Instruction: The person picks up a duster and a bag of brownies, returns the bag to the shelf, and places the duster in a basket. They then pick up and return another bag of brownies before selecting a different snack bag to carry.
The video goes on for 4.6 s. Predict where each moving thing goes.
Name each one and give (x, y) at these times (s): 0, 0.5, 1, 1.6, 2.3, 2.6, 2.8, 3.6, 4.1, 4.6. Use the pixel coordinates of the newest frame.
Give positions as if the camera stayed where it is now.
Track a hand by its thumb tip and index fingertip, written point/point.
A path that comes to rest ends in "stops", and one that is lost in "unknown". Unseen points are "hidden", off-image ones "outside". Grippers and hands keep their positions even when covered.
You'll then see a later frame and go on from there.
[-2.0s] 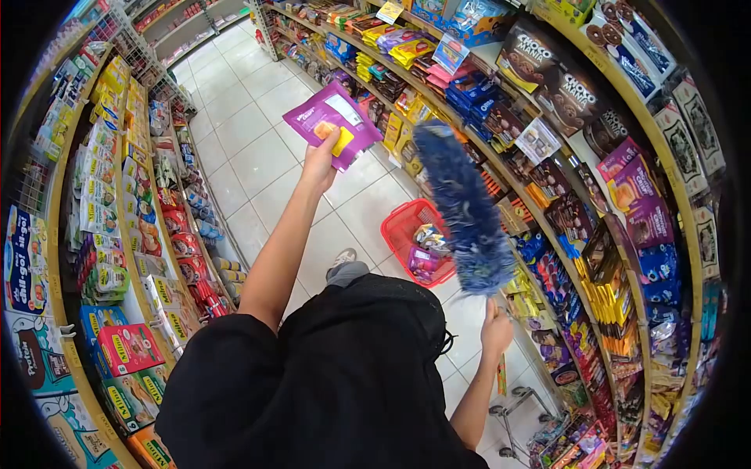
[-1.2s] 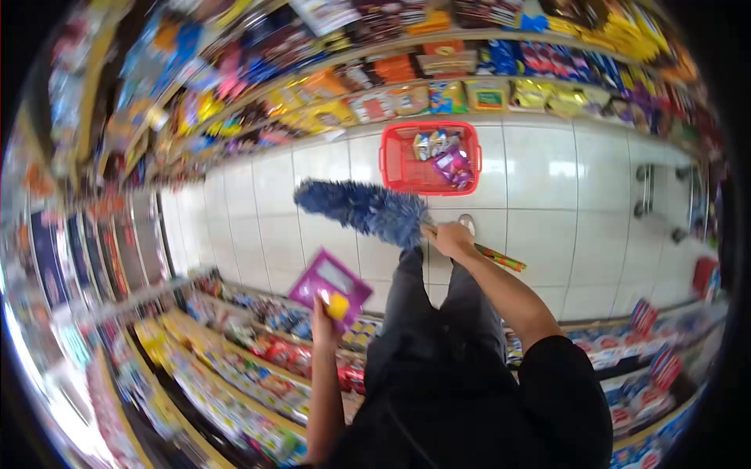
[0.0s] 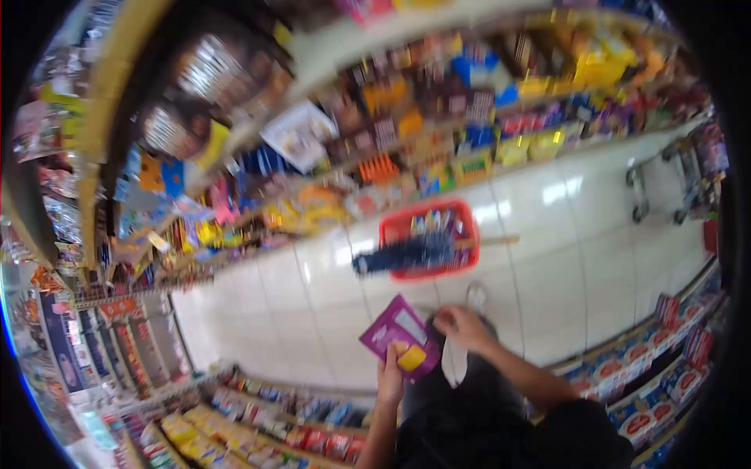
purple and yellow Brownies Crispy bag: (401, 338) (384, 302) (408, 291) (360, 174) outside outside outside outside outside outside
left hand: (389, 345)/(403, 342) (370, 340)/(361, 293) (376, 320)/(385, 278) (350, 230)/(332, 177) outside outside outside (451, 2)/outside (444, 10)/outside outside
right hand: (437, 324)/(442, 314) (378, 354)/(397, 284) (412, 331)/(415, 302) (399, 197)/(393, 155) outside outside outside outside outside outside

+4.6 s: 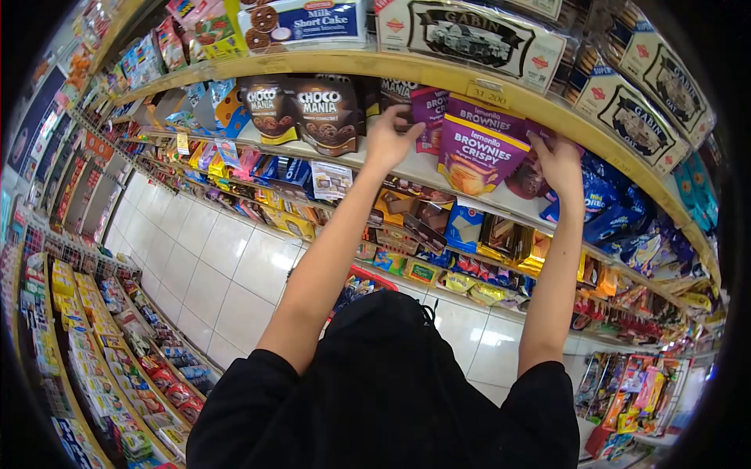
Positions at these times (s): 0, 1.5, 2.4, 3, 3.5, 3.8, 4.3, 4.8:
purple and yellow Brownies Crispy bag: (480, 156) (458, 191) (483, 154) stops
pink Brownies Crispy bag: (428, 118) (452, 107) (449, 105) (452, 113) stops
dark purple Brownies Crispy bag: (535, 168) (549, 157) (549, 157) (538, 163) (540, 163) (548, 163) (549, 174) (543, 173)
left hand: (417, 126)/(404, 110) (444, 119)/(436, 111) (438, 124)/(433, 117) (483, 166)/(454, 116) (475, 176)/(454, 124) (474, 175)/(451, 124) (472, 180)/(455, 129) (470, 175)/(447, 120)
right hand: (532, 138)/(539, 132) (497, 203)/(497, 163) (502, 152)/(509, 156) (532, 156)/(551, 147) (557, 162)/(563, 134) (572, 157)/(576, 133) (563, 168)/(566, 143) (546, 164)/(560, 129)

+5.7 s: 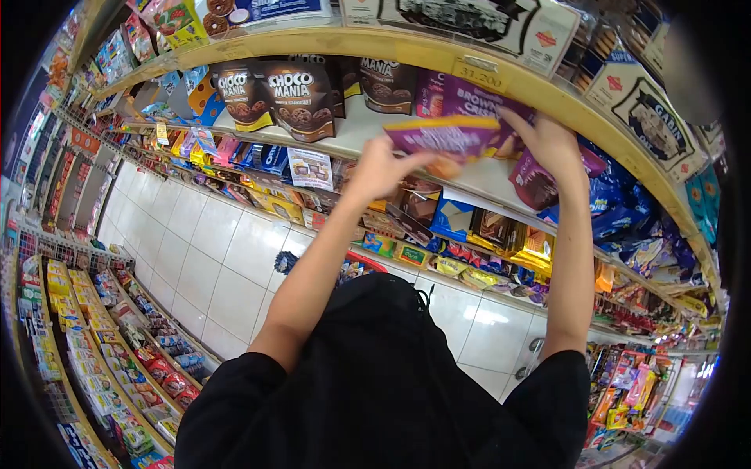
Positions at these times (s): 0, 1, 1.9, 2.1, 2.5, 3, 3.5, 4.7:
purple and yellow Brownies Crispy bag: (444, 143) (502, 147) (518, 153) (516, 154) (514, 154) (511, 156) (511, 156) (507, 146)
dark purple Brownies Crispy bag: (547, 176) (547, 176) (561, 179) (559, 182) (564, 178) stops
purple and yellow Brownies Crispy bag: (487, 115) (514, 109) stops
left hand: (430, 158)/(425, 146) (483, 162)/(475, 133) (509, 173)/(496, 136) (494, 192)/(489, 149) (492, 195)/(486, 151) (472, 192)/(460, 141) (294, 273)/(289, 255) (324, 289)/(323, 275)
right hand: (504, 114)/(516, 100) (558, 111)/(565, 105) (572, 163)/(579, 140) (580, 165)/(588, 143) (592, 175)/(607, 160) (573, 200)/(593, 192) (453, 71)/(462, 50) (506, 147)/(517, 106)

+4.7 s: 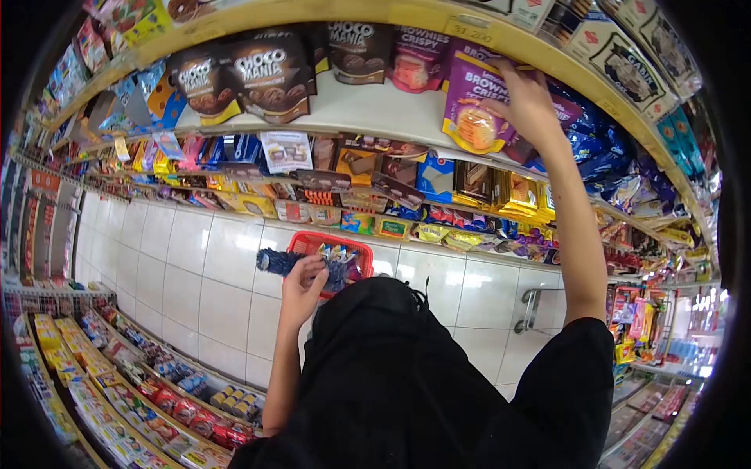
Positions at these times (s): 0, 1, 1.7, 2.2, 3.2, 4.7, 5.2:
blue fluffy duster: (311, 269) (311, 269) (311, 269) (311, 269) (329, 278) (356, 297) (226, 292)
purple and yellow Brownies Crispy bag: hidden hidden hidden hidden hidden (263, 279) (183, 338)
left hand: (325, 272)/(320, 259) (314, 320)/(309, 303) (288, 369)/(287, 368) (299, 380)/(292, 368) (306, 326)/(305, 324) (257, 301)/(265, 293) (185, 354)/(186, 341)
right hand: (489, 101)/(495, 63) (421, 267)/(423, 262) (399, 437)/(402, 431) (375, 344)/(379, 343) (374, 304)/(379, 308) (406, 375)/(411, 381) (303, 358)/(320, 357)

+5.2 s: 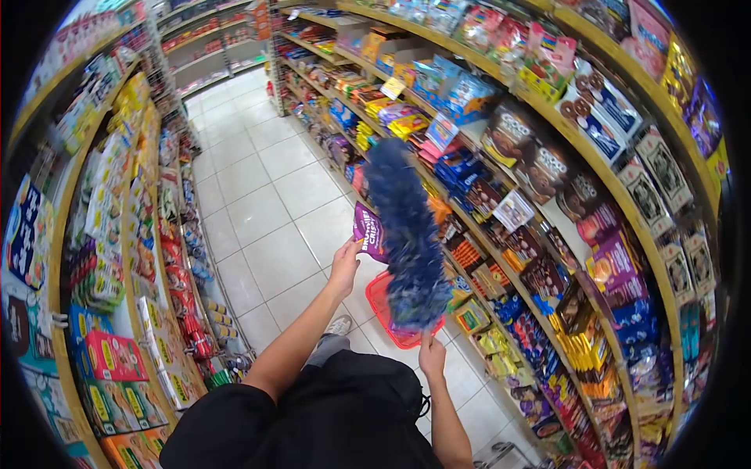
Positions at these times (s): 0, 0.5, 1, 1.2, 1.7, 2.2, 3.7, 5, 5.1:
blue fluffy duster: (408, 244) (403, 274) (438, 277) (419, 292) (468, 286) (446, 314) (447, 278) (437, 307) (442, 312)
purple and yellow Brownies Crispy bag: (372, 232) (360, 263) (398, 270) (397, 261) (393, 241) (383, 222) (405, 281) (405, 320) (410, 329)
left hand: (360, 242)/(363, 237) (336, 234)/(370, 249) (404, 262)/(430, 268) (404, 256)/(419, 257) (374, 224)/(396, 221) (370, 211)/(384, 207) (382, 253)/(415, 266) (418, 285)/(426, 307) (420, 300)/(426, 321)
right hand: (425, 331)/(423, 344) (434, 363)/(435, 371) (440, 371)/(436, 382) (443, 381)/(442, 391) (458, 378)/(452, 393) (451, 397)/(450, 408) (447, 359)/(441, 376) (453, 385)/(451, 398) (454, 389)/(452, 400)

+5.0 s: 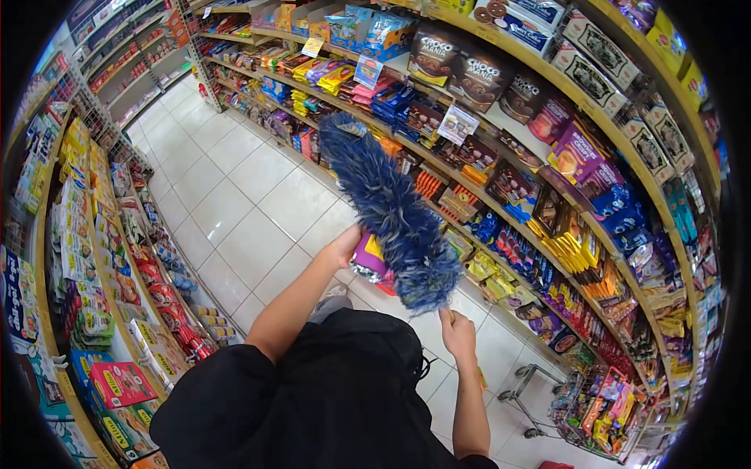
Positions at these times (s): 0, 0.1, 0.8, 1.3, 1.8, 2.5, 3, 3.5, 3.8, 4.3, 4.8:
blue fluffy duster: (390, 219) (395, 223) (408, 203) (404, 219) (387, 205) (387, 258) (401, 217) (369, 207) (417, 199) (370, 225) (372, 218)
purple and yellow Brownies Crispy bag: (372, 252) (379, 259) (379, 249) (370, 244) (359, 210) (302, 179) (342, 197) (361, 258) (364, 210) (337, 237) hidden
left hand: (374, 213)/(389, 233) (380, 227)/(393, 247) (376, 250)/(388, 252) (370, 235)/(380, 241) (339, 181)/(362, 189) (309, 175)/(323, 168) (320, 180)/(323, 177) (367, 231)/(371, 233) (342, 183)/(380, 192) (325, 213)/(338, 218) (336, 221)/(350, 223)
right hand: (443, 307)/(446, 322) (445, 311)/(449, 325) (442, 289)/(444, 309) (433, 298)/(435, 315) (429, 288)/(430, 308) (449, 331)/(453, 341) (443, 312)/(444, 325) (427, 299)/(430, 312) (443, 284)/(443, 301) (417, 300)/(419, 312) (420, 301)/(422, 305)

